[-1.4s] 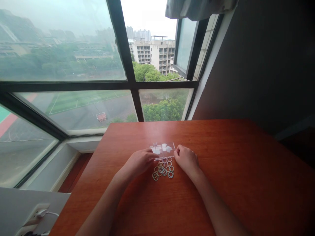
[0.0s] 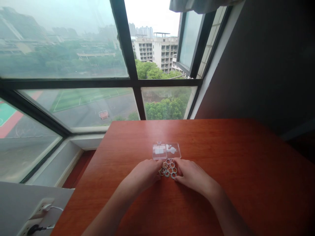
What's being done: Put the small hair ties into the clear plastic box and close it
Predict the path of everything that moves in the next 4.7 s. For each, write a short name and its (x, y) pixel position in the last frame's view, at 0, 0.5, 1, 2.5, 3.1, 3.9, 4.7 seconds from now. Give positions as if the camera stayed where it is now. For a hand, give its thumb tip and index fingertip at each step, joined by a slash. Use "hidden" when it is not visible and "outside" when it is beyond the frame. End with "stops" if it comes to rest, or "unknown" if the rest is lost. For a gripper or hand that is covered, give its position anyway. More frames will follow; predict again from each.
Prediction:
pile of small hair ties: (168, 168) (165, 176) (165, 175) (164, 172) stops
left hand: (158, 176)/(162, 172) (161, 173)/(165, 173) (161, 174)/(168, 169) (153, 153)/(155, 149) (154, 153)/(154, 146) (153, 150)/(154, 143) (155, 152)/(155, 143)
right hand: (178, 177)/(175, 171) (173, 178)/(169, 175) (173, 171)/(171, 169) (176, 162)/(173, 162) (181, 154)/(179, 150) (182, 153)/(180, 148) (182, 155)/(180, 153)

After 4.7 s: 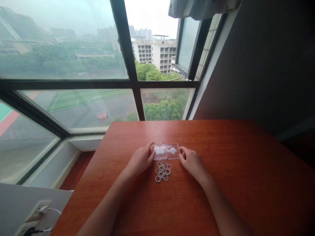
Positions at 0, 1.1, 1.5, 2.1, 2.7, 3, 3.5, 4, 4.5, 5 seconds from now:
small hair tie: hidden hidden (168, 167) (167, 160) (167, 160) (157, 150) (155, 147) hidden hidden hidden
left hand: (154, 152)/(154, 144) (153, 164)/(153, 168) (153, 164)/(154, 168) (164, 161)/(165, 163) (163, 163)/(165, 164) (156, 150)/(156, 152) (154, 148)/(155, 149) (151, 151)/(154, 150) (153, 153)/(156, 151) (152, 150)/(155, 147)
right hand: (181, 155)/(179, 153) (171, 171)/(169, 171) (172, 170)/(169, 172) (169, 163)/(169, 164) (169, 163)/(169, 163) (170, 162)/(169, 162) (172, 162)/(171, 163) (173, 163)/(171, 163) (173, 163)/(171, 163) (172, 165)/(170, 166)

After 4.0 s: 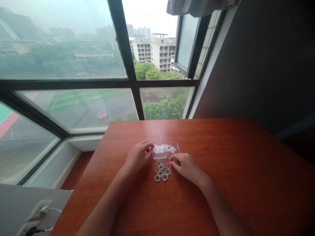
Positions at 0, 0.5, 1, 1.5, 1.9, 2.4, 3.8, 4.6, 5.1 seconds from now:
small hair tie: hidden hidden (168, 165) (170, 159) (168, 158) (156, 148) hidden hidden hidden
small hair tie: hidden hidden hidden hidden hidden hidden (167, 156) (160, 150) (155, 146)
left hand: (151, 150)/(154, 149) (153, 152)/(156, 151) (151, 149)/(154, 146) (157, 152)/(160, 152) (165, 160)/(167, 161) (155, 149)/(156, 151) (164, 156)/(164, 158) (158, 151)/(159, 153) (153, 147)/(154, 147)
right hand: (173, 162)/(171, 163) (172, 162)/(170, 162) (171, 164)/(170, 165) (173, 158)/(172, 160) (172, 159)/(171, 159) (170, 162)/(168, 162) (169, 157)/(168, 159) (168, 159)/(167, 160) (167, 166)/(165, 167)

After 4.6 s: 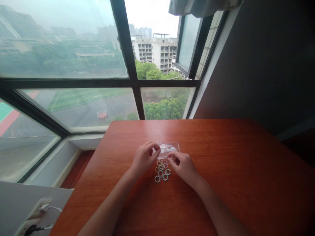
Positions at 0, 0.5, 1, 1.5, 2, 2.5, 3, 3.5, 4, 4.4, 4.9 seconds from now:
small hair tie: (160, 149) (155, 146) hidden hidden hidden hidden hidden hidden hidden hidden hidden
small hair tie: hidden hidden hidden hidden (163, 168) (167, 156) (167, 156) (156, 147) hidden hidden hidden
small hair tie: hidden hidden hidden hidden hidden hidden hidden hidden (163, 169) (163, 164) (168, 157)
left hand: (159, 151)/(159, 153) (153, 146)/(154, 147) (152, 146)/(154, 146) (153, 147)/(155, 147) (153, 148)/(156, 147) (164, 156)/(164, 159) (164, 157)/(164, 159) (155, 148)/(155, 149) (153, 147)/(155, 147) (156, 149)/(158, 149) (167, 157)/(166, 159)
right hand: (169, 159)/(167, 160) (167, 165)/(165, 166) (166, 170)/(163, 170) (166, 169)/(165, 171) (165, 169)/(164, 170) (169, 157)/(168, 159) (170, 155)/(169, 159) (165, 169)/(163, 170) (165, 170)/(165, 172) (164, 166)/(164, 168) (171, 156)/(171, 160)

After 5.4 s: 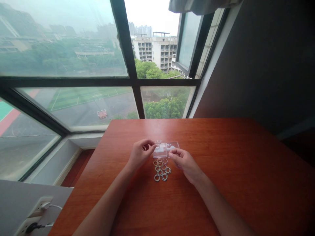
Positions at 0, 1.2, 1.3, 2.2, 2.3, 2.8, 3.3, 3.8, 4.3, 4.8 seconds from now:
small hair tie: hidden hidden hidden hidden hidden (162, 169) (167, 160) (166, 157) (154, 145) hidden
left hand: (156, 146)/(154, 148) (151, 146)/(152, 147) (151, 146)/(151, 147) (151, 145)/(153, 146) (152, 145)/(153, 146) (152, 146)/(155, 147) (161, 154)/(162, 156) (163, 158)/(165, 161) (152, 145)/(152, 146) (151, 145)/(153, 146)
right hand: (169, 154)/(170, 156) (166, 165)/(166, 167) (165, 169)/(164, 171) (164, 169)/(164, 171) (165, 168)/(165, 169) (164, 169)/(164, 172) (168, 159)/(168, 161) (170, 157)/(169, 159) (170, 159)/(170, 162) (170, 163)/(167, 163)

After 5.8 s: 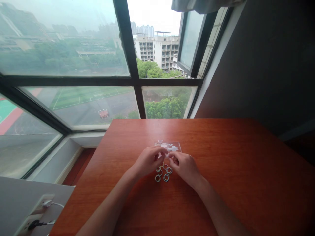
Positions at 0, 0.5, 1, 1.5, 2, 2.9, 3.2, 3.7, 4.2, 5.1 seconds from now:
small hair tie: (167, 155) (167, 156) (161, 147) hidden hidden hidden hidden hidden hidden hidden
small hair tie: hidden hidden hidden (165, 167) (168, 154) (160, 147) hidden hidden hidden hidden
small hair tie: hidden hidden hidden hidden hidden hidden hidden (165, 162) (165, 156) (163, 148)
left hand: (162, 156)/(168, 156) (162, 159)/(167, 160) (158, 149)/(161, 149) (159, 146)/(162, 144) (167, 154)/(168, 156) (157, 148)/(159, 148) (161, 145)/(162, 145) (157, 147)/(159, 146) (162, 155)/(166, 155) (160, 150)/(165, 149)
right hand: (171, 159)/(169, 159) (171, 159)/(168, 158) (170, 161)/(169, 163) (168, 165)/(169, 167) (171, 155)/(171, 157) (166, 164)/(163, 166) (166, 165)/(161, 165) (168, 164)/(168, 166) (168, 160)/(167, 159) (170, 158)/(168, 158)

